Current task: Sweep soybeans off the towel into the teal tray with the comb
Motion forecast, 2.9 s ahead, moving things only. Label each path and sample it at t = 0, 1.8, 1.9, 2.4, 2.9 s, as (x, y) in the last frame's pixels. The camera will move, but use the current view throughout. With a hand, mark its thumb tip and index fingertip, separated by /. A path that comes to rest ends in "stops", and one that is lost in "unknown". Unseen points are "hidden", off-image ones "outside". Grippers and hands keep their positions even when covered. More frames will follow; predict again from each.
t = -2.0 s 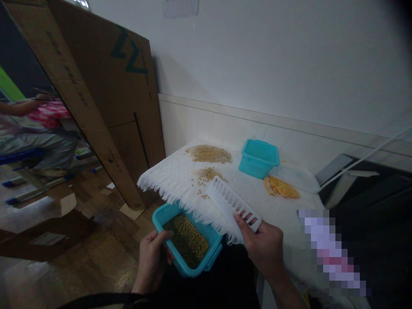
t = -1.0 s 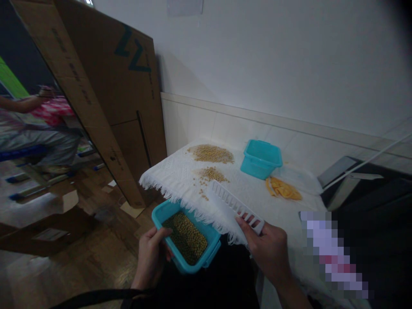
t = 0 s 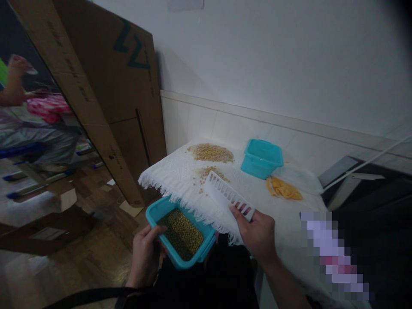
white plastic comb: (228, 197) (222, 183) stops
right hand: (233, 205)/(230, 211) (227, 189)/(225, 190) (227, 189)/(226, 191) (226, 190)/(226, 193) (225, 187)/(225, 192)

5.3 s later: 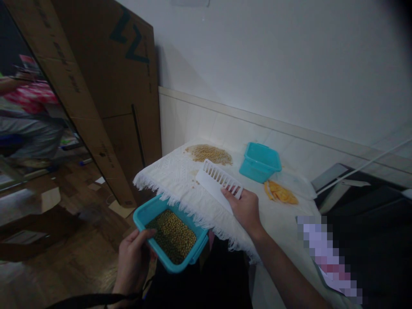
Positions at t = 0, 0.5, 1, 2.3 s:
white plastic comb: (218, 181) (214, 181) (210, 182) (185, 198)
teal tray with soybeans: (171, 234) (171, 235) (171, 235) (165, 224)
left hand: (157, 228)/(153, 240) (157, 228)/(152, 240) (157, 228)/(152, 240) (152, 220)/(147, 231)
right hand: (223, 188)/(223, 194) (218, 188)/(216, 192) (214, 189)/(212, 193) (192, 204)/(192, 216)

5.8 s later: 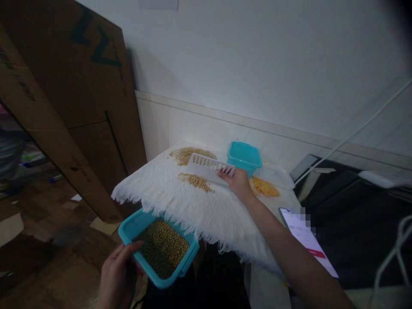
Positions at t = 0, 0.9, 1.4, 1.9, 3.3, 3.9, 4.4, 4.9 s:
white plastic comb: (212, 167) (241, 190) (235, 191) (224, 203) (238, 190) (236, 192) (228, 190) (208, 220)
teal tray with soybeans: (159, 246) (164, 247) (165, 247) hidden (177, 251) stops
right hand: (214, 170)/(218, 175) (243, 194)/(245, 197) (238, 196)/(240, 200) (231, 208)/(229, 212) (242, 193)/(244, 196) (239, 195)/(241, 199) (232, 196)/(232, 199) (215, 224)/(217, 233)

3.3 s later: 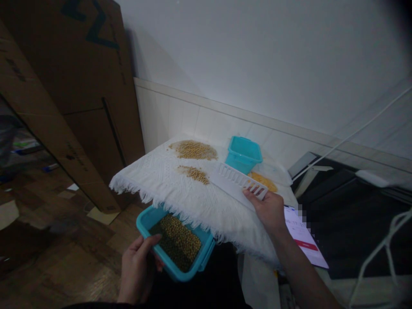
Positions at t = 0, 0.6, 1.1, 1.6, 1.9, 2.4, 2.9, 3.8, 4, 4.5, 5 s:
white plastic comb: (238, 184) (236, 186) (228, 184) (207, 212) (232, 182) (228, 181) (226, 181) (214, 208) (221, 194) (232, 183) (233, 183)
right hand: (242, 186)/(243, 190) (239, 189)/(240, 193) (231, 189)/(231, 192) (215, 216)/(215, 224) (238, 187)/(238, 191) (233, 184)/(233, 189) (230, 184)/(231, 188) (219, 210)/(219, 214) (230, 200)/(229, 203) (237, 185)/(239, 190) (236, 187)/(239, 191)

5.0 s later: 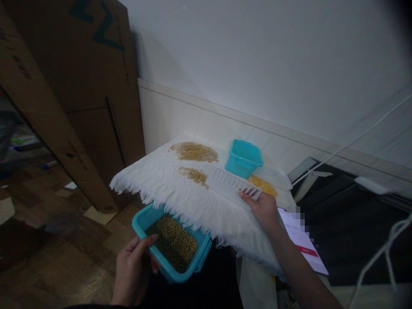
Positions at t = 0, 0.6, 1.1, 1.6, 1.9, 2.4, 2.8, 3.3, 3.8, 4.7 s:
white plastic comb: (234, 186) (230, 186) (229, 185) (230, 186) (230, 190) (217, 224) (230, 186) (227, 187) (222, 188) (225, 182)
right hand: (237, 190)/(239, 195) (235, 192)/(236, 195) (234, 190)/(234, 195) (235, 193)/(236, 198) (232, 197)/(233, 202) (224, 222)/(220, 225) (236, 190)/(237, 198) (233, 192)/(234, 199) (226, 194)/(226, 198) (230, 188)/(230, 191)

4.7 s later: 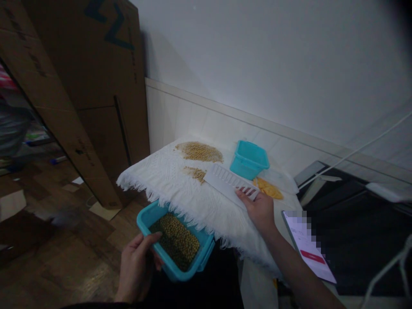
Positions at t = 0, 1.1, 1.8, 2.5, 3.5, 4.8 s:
white plastic comb: (230, 183) (223, 187) (214, 202) (236, 182) (223, 185) (204, 212)
right hand: (235, 189)/(235, 192) (227, 193)/(228, 200) (220, 208)/(220, 211) (242, 186)/(244, 193) (226, 189)/(227, 195) (215, 213)/(210, 214)

